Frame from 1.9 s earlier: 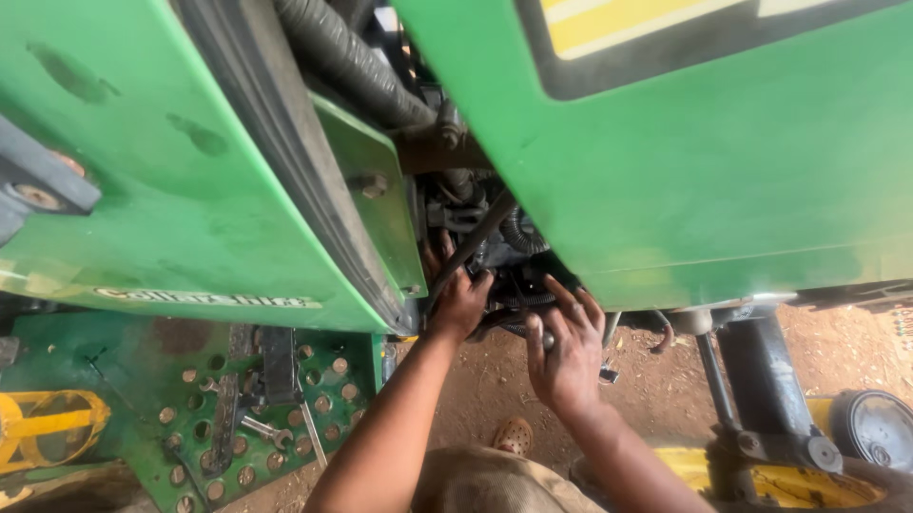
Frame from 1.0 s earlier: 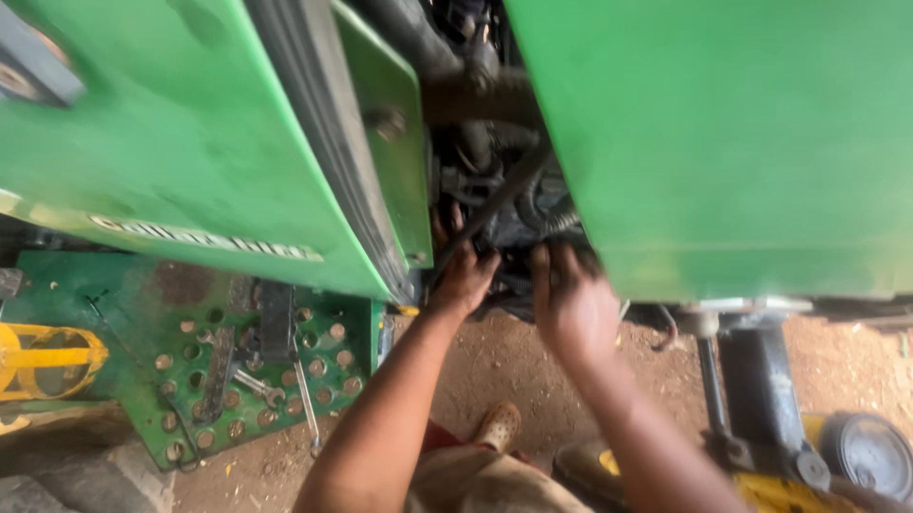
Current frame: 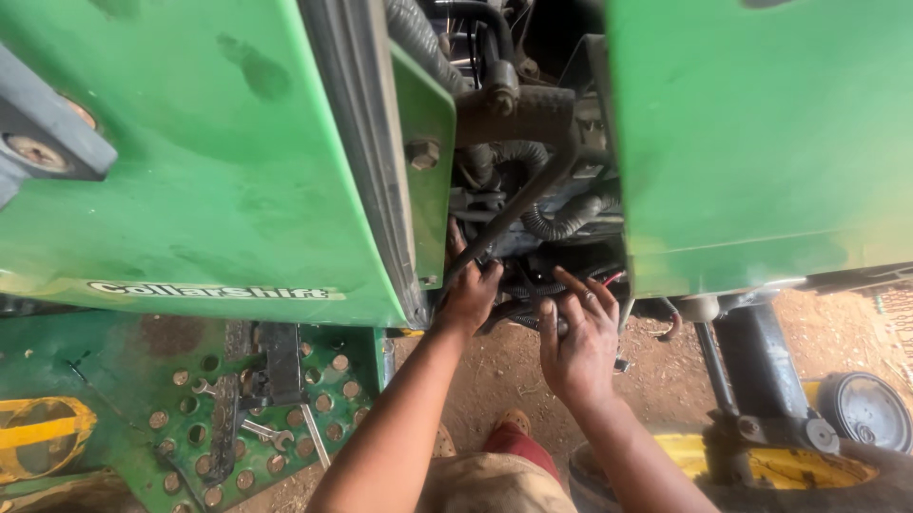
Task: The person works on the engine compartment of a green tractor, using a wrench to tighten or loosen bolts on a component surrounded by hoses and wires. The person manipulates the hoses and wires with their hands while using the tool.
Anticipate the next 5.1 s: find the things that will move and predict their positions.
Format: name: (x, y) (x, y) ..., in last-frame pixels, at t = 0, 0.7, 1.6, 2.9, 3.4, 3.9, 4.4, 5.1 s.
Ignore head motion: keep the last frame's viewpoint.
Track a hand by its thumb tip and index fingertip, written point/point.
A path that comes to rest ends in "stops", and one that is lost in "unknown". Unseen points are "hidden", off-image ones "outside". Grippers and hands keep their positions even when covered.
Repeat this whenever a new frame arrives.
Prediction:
long silver ring wrench: (545, 305) (543, 309) (539, 269) (542, 270) (544, 262) (532, 289) (535, 307) (540, 302)
right hand: (546, 297)/(552, 300) (545, 300)/(551, 304) (541, 241)/(544, 248) (547, 242)/(550, 253) (541, 234)/(546, 235) (537, 264)/(543, 258) (540, 301)/(549, 307) (538, 283)/(548, 287)

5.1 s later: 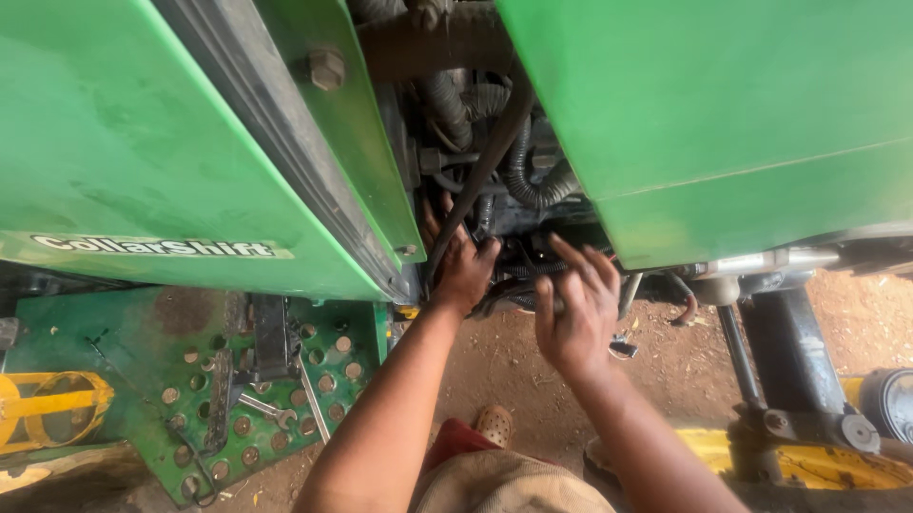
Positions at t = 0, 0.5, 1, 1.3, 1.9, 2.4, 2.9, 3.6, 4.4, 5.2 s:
long silver ring wrench: (542, 282) (536, 284) (545, 268) (560, 246) (554, 273) (539, 252) (553, 254) (552, 245) (557, 245) (549, 241)
right hand: (540, 263)/(551, 266) (542, 282)/(550, 282) (524, 254)/(537, 246) (549, 251)/(555, 232) (547, 271)/(545, 267) (535, 238)/(539, 238) (542, 239)/(545, 248) (530, 234)/(531, 236) stops

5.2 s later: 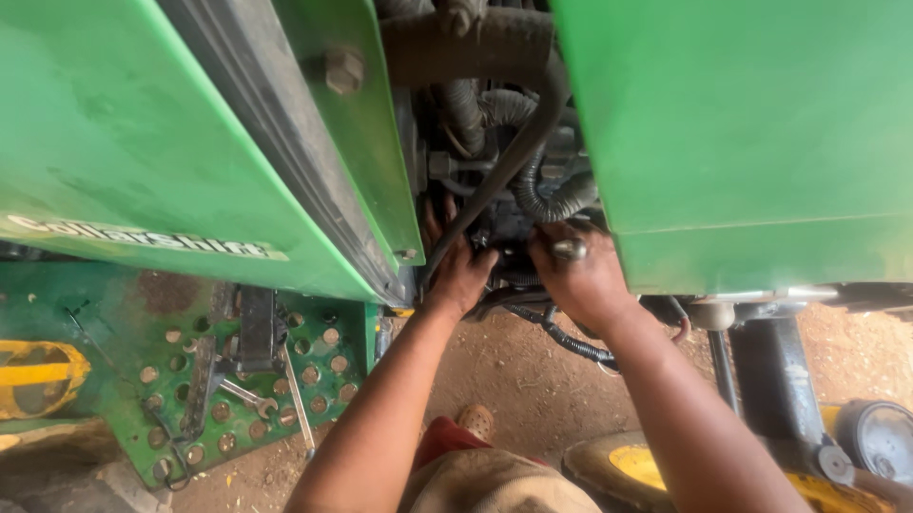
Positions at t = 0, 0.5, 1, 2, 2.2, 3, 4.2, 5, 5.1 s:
long silver ring wrench: (549, 249) (597, 342) (572, 430) hidden hidden hidden hidden (568, 289) (567, 292)
left hand: (498, 255)/(447, 198) (496, 252)/(446, 196) (491, 246)/(442, 191) (489, 244)/(439, 188) (502, 245)/(445, 188) (507, 241)/(453, 185) stops
right hand: (537, 243)/(537, 244) (641, 332)/(607, 342) (546, 439)/(536, 447) (576, 282)/(572, 267) (560, 275)/(554, 261) (554, 273)/(557, 271) (555, 264)/(552, 259) (577, 301)/(577, 286) (579, 311)/(582, 294)

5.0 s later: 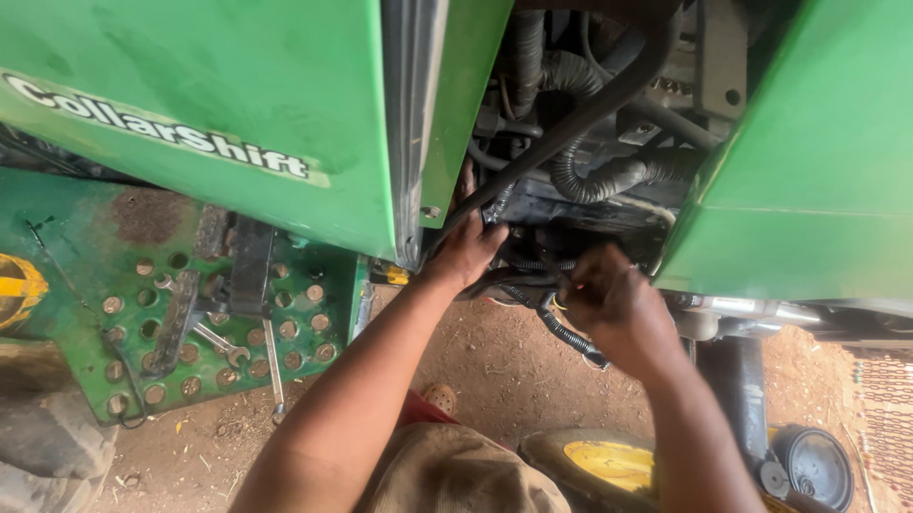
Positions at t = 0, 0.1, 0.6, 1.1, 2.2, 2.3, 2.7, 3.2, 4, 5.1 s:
long silver ring wrench: (568, 282) (566, 285) (580, 245) (562, 239) (557, 269) (554, 270) (540, 281) (539, 280) (561, 240) (559, 250)
left hand: (507, 224)/(465, 163) (507, 227)/(466, 164) (510, 227)/(465, 168) (508, 226)/(465, 172) (514, 223)/(467, 174) (513, 223)/(468, 173) (513, 227)/(470, 174) (513, 226)/(471, 179) (511, 227)/(486, 203) (517, 230)/(491, 204)
right hand: (575, 295)/(578, 280) (575, 305)/(581, 288) (586, 236)/(587, 232) (545, 232)/(542, 225) (546, 276)/(543, 270) (538, 269)/(539, 262) (534, 278)/(531, 276) (537, 277)/(528, 279) (554, 232)/(552, 231) (554, 244)/(546, 241)

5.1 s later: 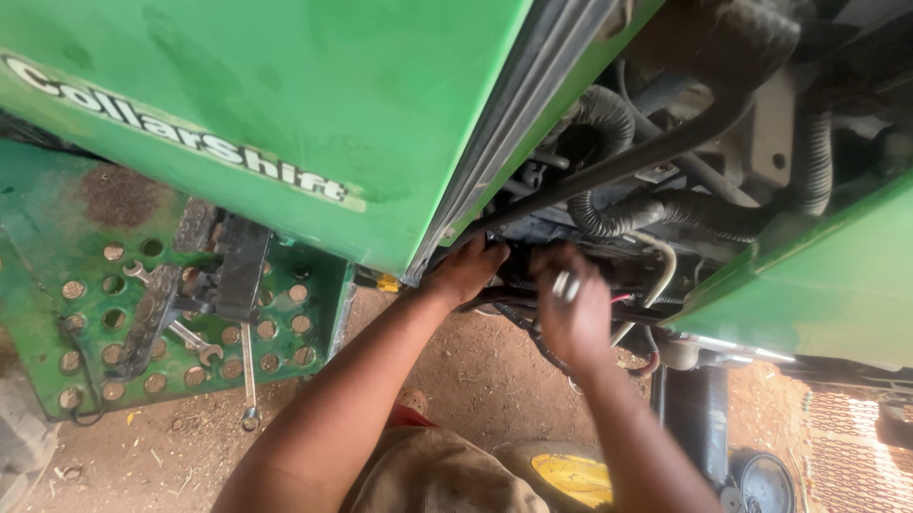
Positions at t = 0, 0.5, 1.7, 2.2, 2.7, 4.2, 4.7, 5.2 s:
long silver ring wrench: (552, 274) (564, 285) (483, 412) (572, 342) (576, 295) (553, 300) (577, 274) (528, 269)
left hand: (508, 247)/(483, 217) (508, 246)/(476, 202) (496, 243)/(459, 173) stops
right hand: (547, 268)/(540, 263) (557, 275)/(560, 267) (465, 438)/(452, 426) (588, 364)/(594, 362) (601, 298)/(591, 288) (543, 308)/(550, 283) (578, 271)/(586, 253) (539, 279)/(538, 262)

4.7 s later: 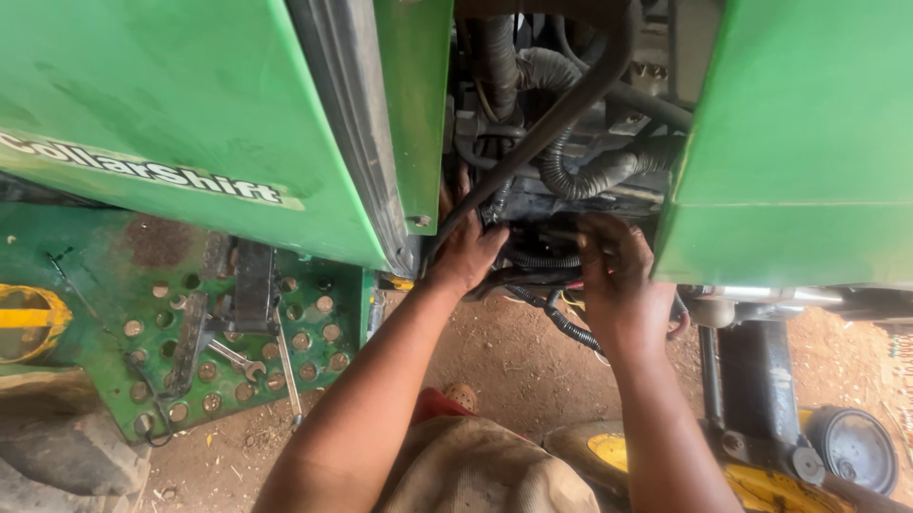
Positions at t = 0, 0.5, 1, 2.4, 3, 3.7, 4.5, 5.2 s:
long silver ring wrench: (582, 244) (535, 247) (581, 236) (549, 235) (545, 280) (546, 250) (536, 267) (533, 270)
left hand: (510, 228)/(458, 166) (509, 229)/(457, 166) (509, 228)/(458, 166) (513, 229)/(460, 165) (509, 228)/(460, 169) (515, 234)/(471, 188) (506, 221)/(463, 173) (517, 222)/(474, 175)
right hand: (582, 240)/(589, 221) (548, 255)/(544, 238) (593, 232)/(590, 228) (552, 229)/(550, 220) (551, 278)/(547, 270) (543, 236)/(540, 233) (531, 264)/(524, 256) (528, 274)/(521, 266)

